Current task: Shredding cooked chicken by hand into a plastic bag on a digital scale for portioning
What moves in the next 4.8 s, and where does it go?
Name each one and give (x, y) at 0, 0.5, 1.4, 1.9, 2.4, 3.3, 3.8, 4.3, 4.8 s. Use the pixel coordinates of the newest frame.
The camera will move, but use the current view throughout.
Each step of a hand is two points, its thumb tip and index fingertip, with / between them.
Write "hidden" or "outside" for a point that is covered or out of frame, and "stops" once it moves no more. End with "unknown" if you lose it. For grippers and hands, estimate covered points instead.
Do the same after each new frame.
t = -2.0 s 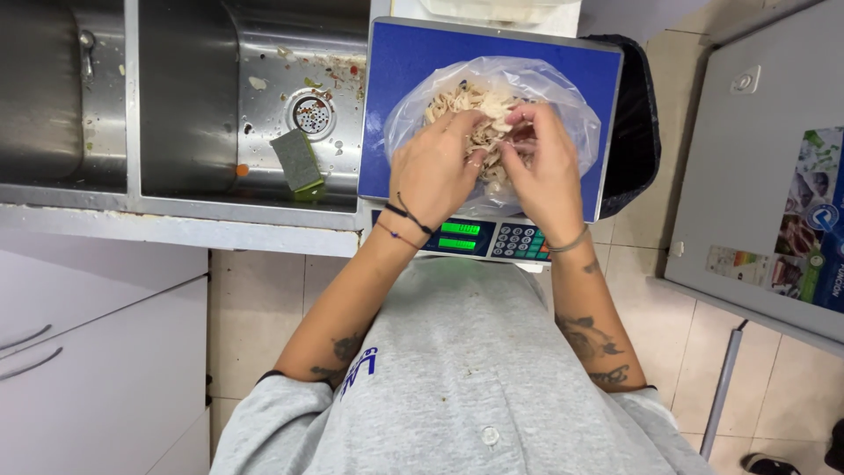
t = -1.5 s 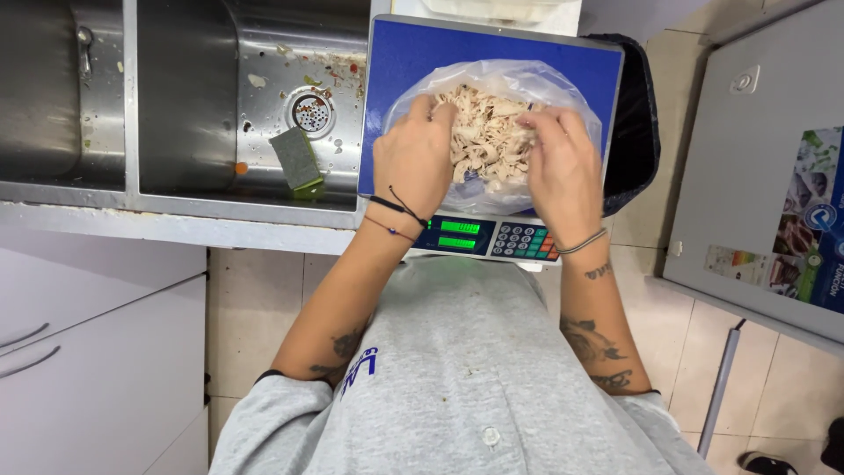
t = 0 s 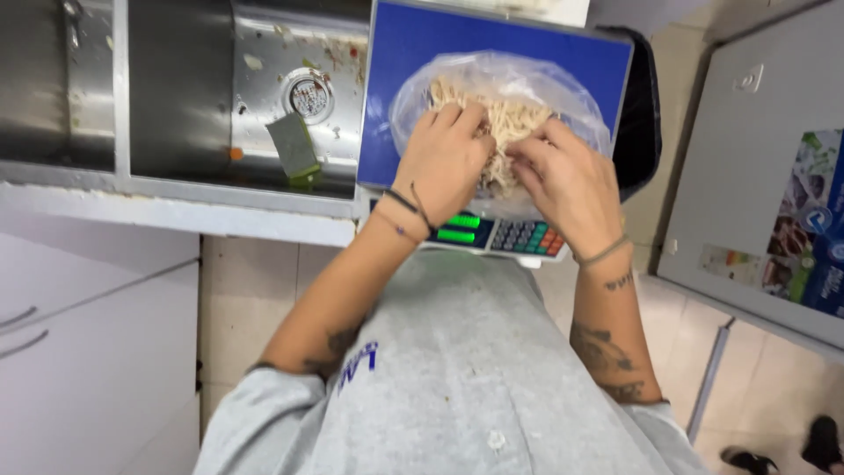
pile of shredded chicken: (498, 132) (502, 136) (509, 136) (512, 148) (503, 143) stops
left hand: (481, 155)/(484, 151) (491, 163)/(499, 139) (494, 139)/(494, 132) (463, 122)/(490, 95) (493, 130)/(501, 113) (456, 172)/(471, 158) (458, 160)/(474, 151) (464, 159)/(478, 151) (470, 157)/(483, 147)
right hand: (516, 168)/(511, 155) (515, 163)/(519, 149) (525, 160)/(525, 129) (583, 141)/(566, 120) (522, 159)/(519, 123) outside outside outside outside

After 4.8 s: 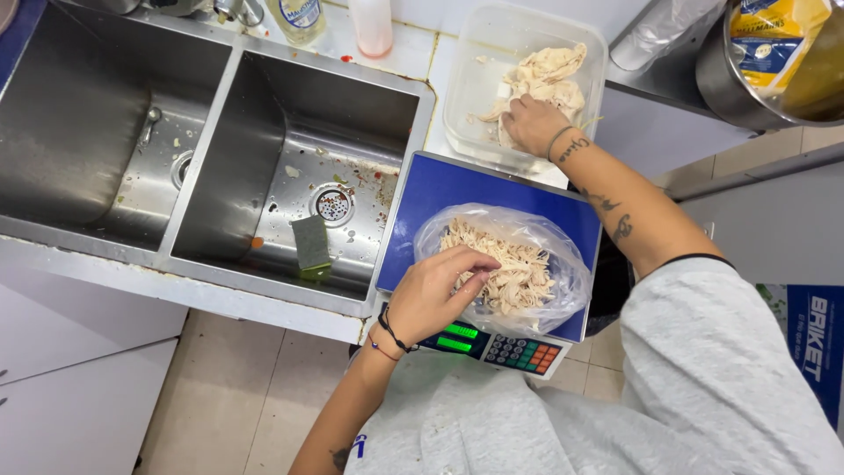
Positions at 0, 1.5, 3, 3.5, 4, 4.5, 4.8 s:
small cooked chicken piece: (505, 92) (497, 82) (529, 276) (517, 267) (529, 277) (530, 265) (527, 273)
left hand: (486, 276)/(496, 270) (484, 266)/(494, 254) (516, 300)/(522, 279) (501, 278)/(506, 237) (517, 284)/(512, 269) (511, 273)/(517, 248) (521, 280)/(520, 266)
right hand: (516, 145)/(509, 116) (495, 88)/(502, 79) (522, 286)/(547, 251) (516, 288)/(521, 261) (534, 280)/(533, 271) (531, 277)/(539, 262) (524, 282)/(528, 269)

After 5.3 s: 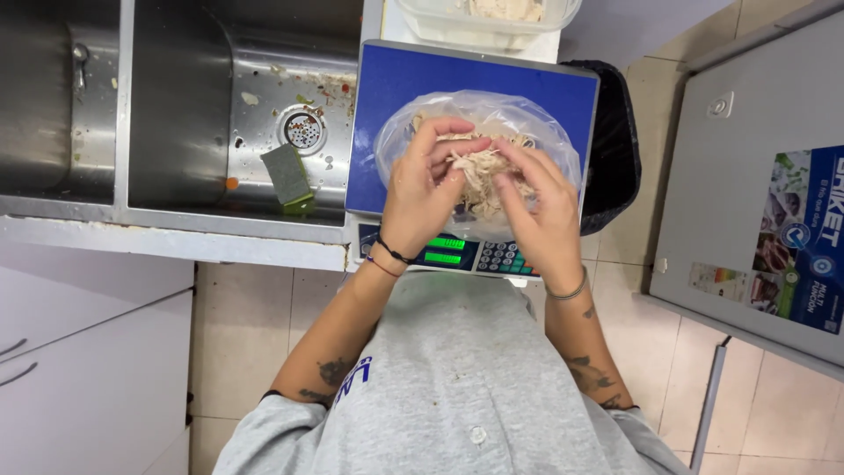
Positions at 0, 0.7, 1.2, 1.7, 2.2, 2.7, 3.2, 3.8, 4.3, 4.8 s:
large cooked chicken breast: outside outside outside outside outside (494, 157) (477, 157) (493, 146) (509, 151) (510, 152)
small chicken scrap: hidden hidden hidden hidden hidden hidden hidden (499, 170) (677, 147) hidden
left hand: (456, 175)/(470, 130) (479, 174)/(477, 167) (432, 187)/(453, 168) (424, 189)/(452, 173) (453, 162)/(461, 145) (490, 202)/(478, 125) (473, 190)/(458, 125) (469, 182)/(463, 114) (488, 186)/(477, 119) (488, 187)/(480, 113)
right hand: (501, 176)/(496, 142) (496, 170)/(499, 149) (560, 45)/(539, 27) outside outside (519, 176)/(532, 112) (476, 191)/(491, 130) (463, 182)/(484, 146) (661, 146)/(670, 133) (536, 152)/(535, 114)

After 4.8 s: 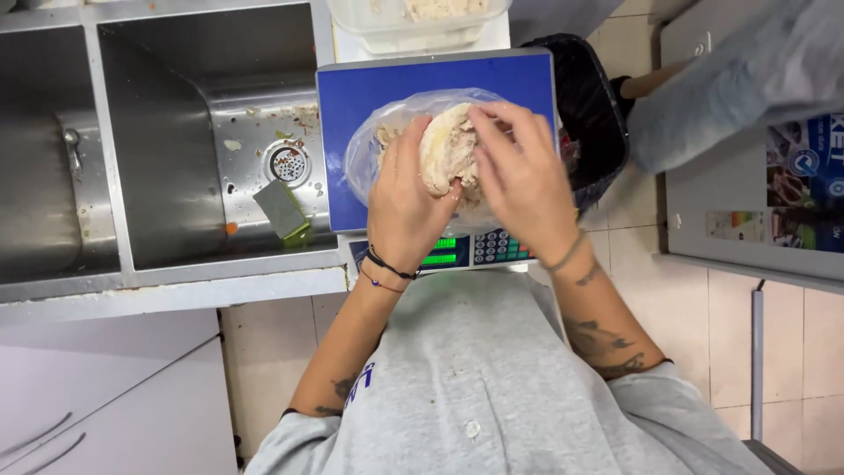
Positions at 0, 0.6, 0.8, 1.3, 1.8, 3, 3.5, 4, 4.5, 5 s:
large cooked chicken breast: (451, 149) (434, 150) (430, 152) (432, 151) (431, 150) (453, 147) (440, 130) (449, 177) (425, 178) (414, 184)
small chicken scrap: hidden hidden hidden hidden (448, 160) (627, 108) hidden hidden hidden hidden
left hand: (453, 184)/(425, 115) (442, 185)/(414, 118) (443, 182)/(413, 119) (445, 186)/(415, 124) (440, 181)/(411, 127) (460, 180)/(426, 126) (414, 134)/(464, 136) (443, 161)/(453, 163) (439, 192)/(438, 178) (438, 202)/(435, 185)
right hand: (485, 142)/(473, 106) (459, 181)/(442, 121) (454, 176)/(442, 122) (446, 170)/(443, 139) (447, 168)/(442, 123) (627, 116)/(639, 111) (634, 95)/(648, 96) (483, 188)/(435, 136) (463, 184)/(435, 154) (452, 181)/(421, 170)

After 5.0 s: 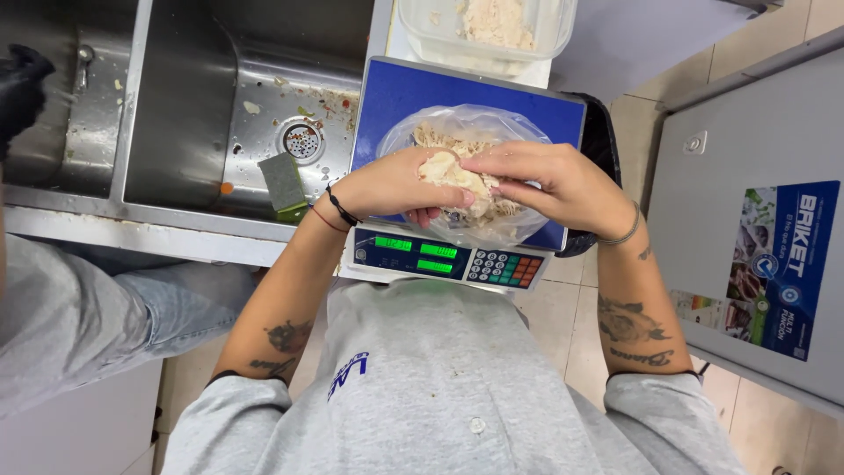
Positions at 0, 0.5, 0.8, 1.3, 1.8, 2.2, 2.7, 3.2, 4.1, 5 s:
large cooked chicken breast: (462, 179) (469, 170) (475, 168) (483, 161) (476, 176) (492, 150) (477, 149) (489, 147) (477, 142) (477, 149)
small chicken scrap: hidden (540, 125) (689, 163) hidden hidden hidden hidden hidden hidden hidden
left hand: (468, 206)/(465, 191) (475, 196)/(481, 171) (476, 193)/(478, 165) (456, 197)/(486, 142) (467, 202)/(466, 155) (463, 169)/(453, 151) (440, 174)/(469, 126) (445, 147)/(453, 151) (438, 166)/(454, 144) (446, 166)/(465, 129)
right hand: (490, 188)/(466, 170) (538, 126)/(516, 112) (676, 161)/(687, 145) (527, 199)/(548, 152) (472, 192)/(475, 160) (514, 175)/(509, 137) (493, 188)/(486, 132) (503, 159)/(520, 159) (499, 182)/(492, 169) (497, 172)/(480, 146)

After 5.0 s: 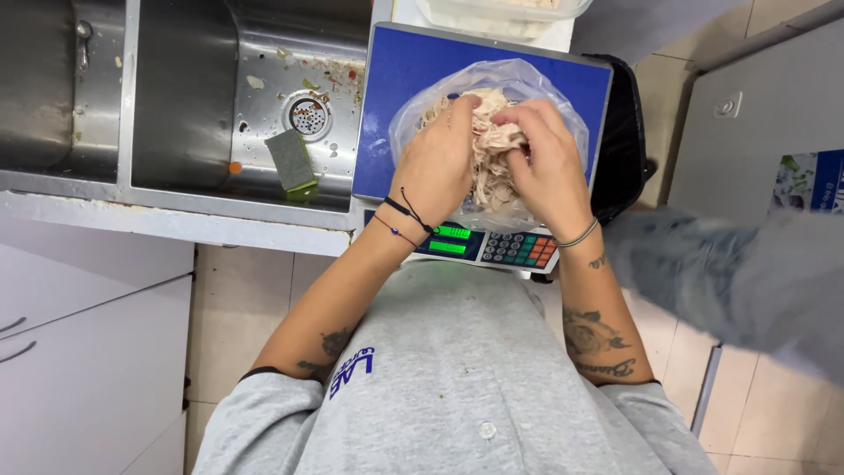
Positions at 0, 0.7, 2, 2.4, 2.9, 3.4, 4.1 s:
pile of shredded chicken: (491, 178) (491, 178) (491, 178) (491, 178) (491, 178) (491, 178) (489, 146)
left hand: (457, 143)/(477, 102) (461, 141)/(476, 119) (467, 153)/(459, 128) (478, 159)/(476, 98) (484, 147)/(482, 115) (480, 133)/(472, 114) (452, 163)/(464, 125)
right hand: (512, 149)/(494, 120) (515, 156)/(507, 137) (496, 141)/(499, 134) (490, 159)/(489, 100) (497, 148)/(493, 123) (512, 143)/(518, 129) (506, 140)/(515, 133)

